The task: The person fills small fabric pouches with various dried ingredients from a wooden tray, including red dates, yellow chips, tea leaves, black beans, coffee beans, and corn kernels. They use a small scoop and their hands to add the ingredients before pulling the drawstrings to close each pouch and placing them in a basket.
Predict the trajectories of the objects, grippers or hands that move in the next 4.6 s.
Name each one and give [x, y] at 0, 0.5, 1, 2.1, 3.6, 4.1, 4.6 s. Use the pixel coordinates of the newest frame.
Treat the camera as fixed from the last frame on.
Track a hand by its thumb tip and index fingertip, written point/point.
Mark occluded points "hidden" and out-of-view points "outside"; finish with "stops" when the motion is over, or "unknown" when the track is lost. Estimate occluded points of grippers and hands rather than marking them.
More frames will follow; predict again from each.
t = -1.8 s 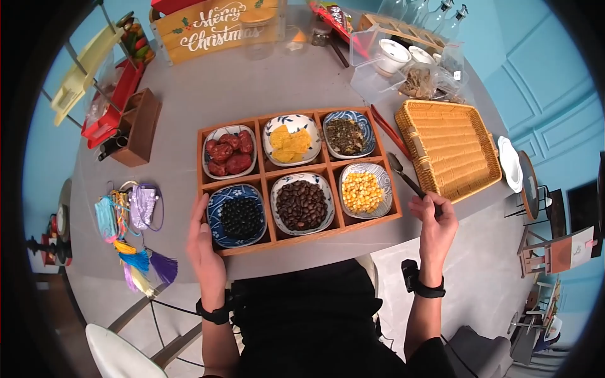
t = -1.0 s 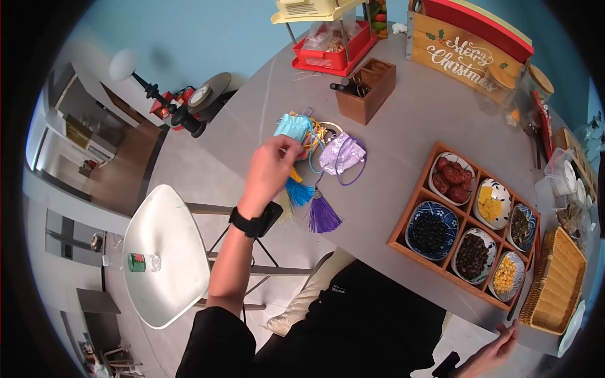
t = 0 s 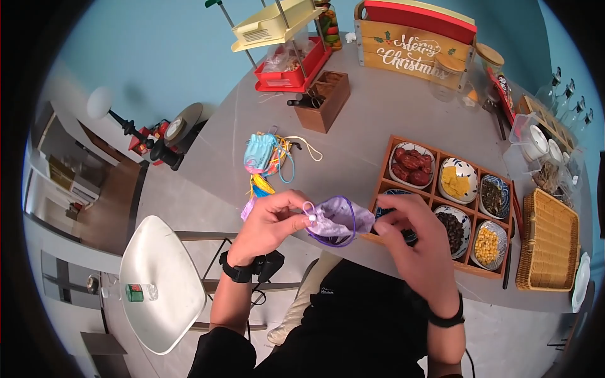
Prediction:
purple drawstring pouch with tassel: [338, 218] [358, 246] [338, 267] [340, 252] [319, 255] [278, 218] [311, 216]
left hand: [309, 218]/[310, 211] [302, 198]/[305, 202] [304, 176]/[318, 173] [334, 275]/[333, 246] [329, 282]/[332, 244] [305, 245]/[298, 211] [326, 248]/[322, 209]
right hand: [383, 227]/[385, 200] [378, 236]/[377, 238] [351, 255]/[354, 257] [355, 273]/[350, 264] [356, 294]/[355, 278] [383, 349]/[395, 331] [505, 274]/[510, 273]

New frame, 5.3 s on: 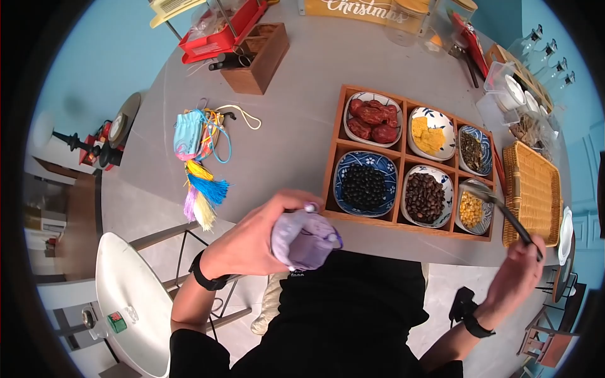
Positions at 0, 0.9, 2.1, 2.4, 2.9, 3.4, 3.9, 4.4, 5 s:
purple drawstring pouch with tassel: [304, 239] [338, 237] [310, 223] [337, 247] [339, 246] [314, 228] [323, 222] [339, 244] [339, 241]
small metal scoop with black handle: [503, 210] [404, 195] [421, 171] [417, 173] [402, 191] [420, 185] [429, 213] [412, 166] [399, 195]
left hand: [305, 265]/[307, 208] [322, 253]/[339, 210] [308, 253]/[321, 206] [324, 261]/[340, 220] [321, 259]/[342, 216] [320, 254]/[320, 207] [327, 249]/[328, 207] [324, 258]/[339, 221] [323, 256]/[341, 216]
right hand: [532, 249]/[532, 235] [434, 189]/[424, 190] [448, 185]/[442, 165] [443, 185]/[434, 171] [433, 186]/[421, 187] [474, 184]/[456, 182] [488, 227]/[477, 211] [440, 175]/[428, 164] [437, 187]/[424, 189]

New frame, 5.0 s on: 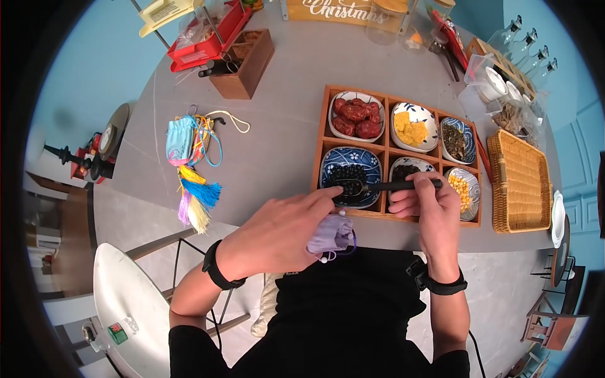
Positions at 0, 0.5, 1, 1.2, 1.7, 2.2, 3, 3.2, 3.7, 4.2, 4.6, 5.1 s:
purple drawstring pouch with tassel: [330, 233] [314, 222] [317, 226] [330, 236] [339, 238] [319, 238] [327, 244] [333, 243] [343, 244] [330, 245] [312, 224] [325, 225]
small metal scoop with black handle: [386, 186] [420, 178] [417, 174] [396, 187] [392, 184] [393, 188] [417, 180] [399, 189] [391, 180] [383, 186] [411, 180] [413, 171]
left hand: [316, 249]/[331, 209] [324, 247]/[314, 196] [315, 248]/[317, 198] [317, 251]/[332, 211] [320, 251]/[334, 217] [317, 261]/[328, 214] [325, 261]/[325, 213] [324, 263]/[335, 220] [323, 260]/[338, 226] [320, 267]/[336, 226] [325, 252]/[317, 198] [327, 247]/[323, 201]
right hand: [421, 175]/[409, 179] [482, 168]/[465, 171] [459, 182]/[449, 172] [415, 200]/[412, 187] [420, 184]/[408, 177] [437, 181]/[418, 184] [461, 199]/[450, 188] [419, 204]/[414, 192] [425, 178]/[409, 173] [413, 181]/[405, 181] [467, 175]/[451, 175] [438, 186]/[432, 170]

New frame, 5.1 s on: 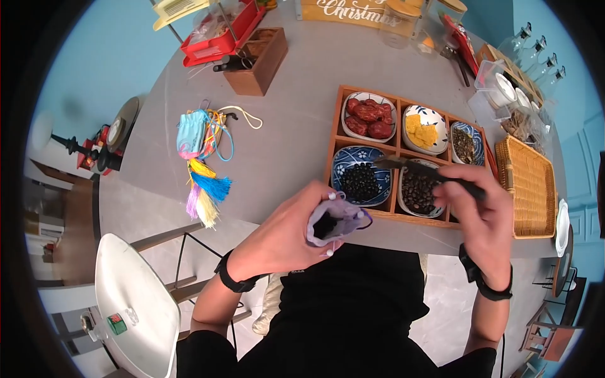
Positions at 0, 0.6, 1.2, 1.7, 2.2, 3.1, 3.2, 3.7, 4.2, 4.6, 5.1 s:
purple drawstring pouch with tassel: [336, 222] [349, 237] [318, 228] [335, 227] [343, 240] [322, 233] [324, 228] [332, 229] [313, 216] [383, 191] [415, 210]
small metal scoop with black handle: [425, 171] [407, 183] [412, 181] [426, 215] [409, 179] [409, 178] [423, 176] [487, 196] [491, 203] [490, 210] [490, 210]
left hand: [337, 245]/[335, 198] [329, 250]/[346, 217] [329, 254]/[329, 207] [344, 250]/[337, 203] [325, 250]/[340, 216] [329, 250]/[330, 213] [335, 249]/[326, 212] [357, 261]/[345, 207] [345, 251]/[328, 203] [406, 220]/[376, 164] [391, 184]/[399, 180]
right hand: [448, 186]/[444, 172] [434, 183]/[426, 177] [458, 173]/[443, 175] [476, 246]/[472, 227] [431, 188]/[425, 180] [455, 168]/[440, 173] [478, 166]/[461, 171] [533, 228]/[523, 212] [504, 225]/[500, 218] [406, 249]/[428, 216] [446, 219]/[438, 216]

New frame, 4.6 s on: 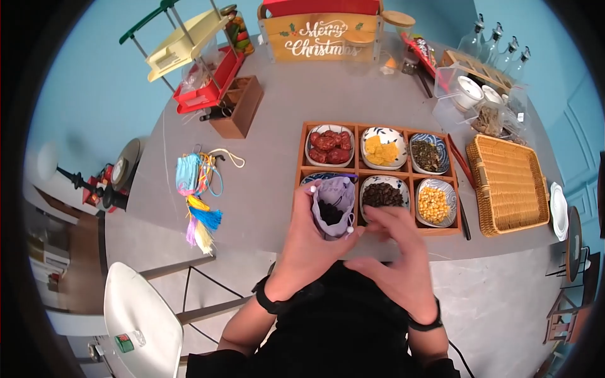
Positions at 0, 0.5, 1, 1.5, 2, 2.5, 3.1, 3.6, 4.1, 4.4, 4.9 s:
purple drawstring pouch with tassel: [333, 206] [355, 216] [346, 211] [354, 242] [399, 215] [417, 245] [460, 266] [495, 283] [521, 267] [509, 197] [488, 163]
left hand: [358, 229]/[325, 184] [330, 198]/[338, 193] [299, 186]/[323, 184] [370, 213]/[370, 217] [394, 177]/[398, 191] [429, 223]/[427, 214] [521, 222]/[511, 217] [525, 252]/[514, 246] [371, 200]/[373, 176] [296, 219]/[299, 201] [288, 207]/[285, 195]
right hand: [352, 251]/[370, 221] [388, 221]/[382, 220] [393, 222]/[388, 226] [404, 203]/[405, 200] [388, 226]/[402, 196] [412, 244]/[412, 221] [443, 256]/[512, 231] [467, 261]/[481, 245] [526, 244]/[524, 243] [507, 170]/[507, 173] [486, 144]/[491, 150]

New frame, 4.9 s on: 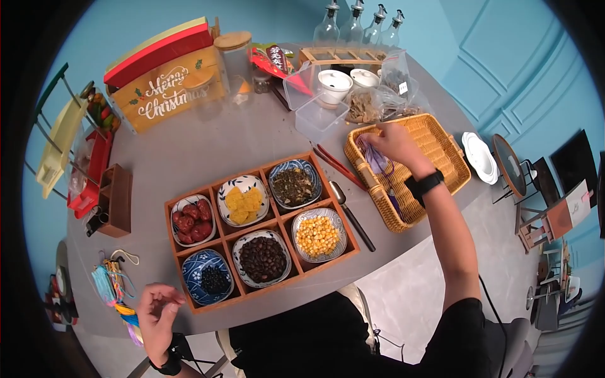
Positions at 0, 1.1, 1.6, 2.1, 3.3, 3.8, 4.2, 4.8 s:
purple drawstring pouch with tassel: [374, 157] [362, 171] stops
light blue drawstring pouch with tassel: [104, 285] [101, 287] [91, 317] [194, 351] [216, 364] [234, 359] [238, 358] [249, 363]
left hand: [178, 304]/[172, 292] [112, 300]/[106, 303] [103, 336]/[99, 338] [197, 368]/[192, 367] outside/[208, 370] [230, 372]/[218, 365] [233, 374]/[221, 363] outside/[246, 329]
right hand: [366, 137]/[375, 140] [353, 277]/[354, 263] [308, 319]/[302, 307] [216, 359]/[203, 358] [244, 368]/[235, 368] [258, 361]/[248, 358] [262, 363]/[252, 357] [278, 373]/[267, 370]

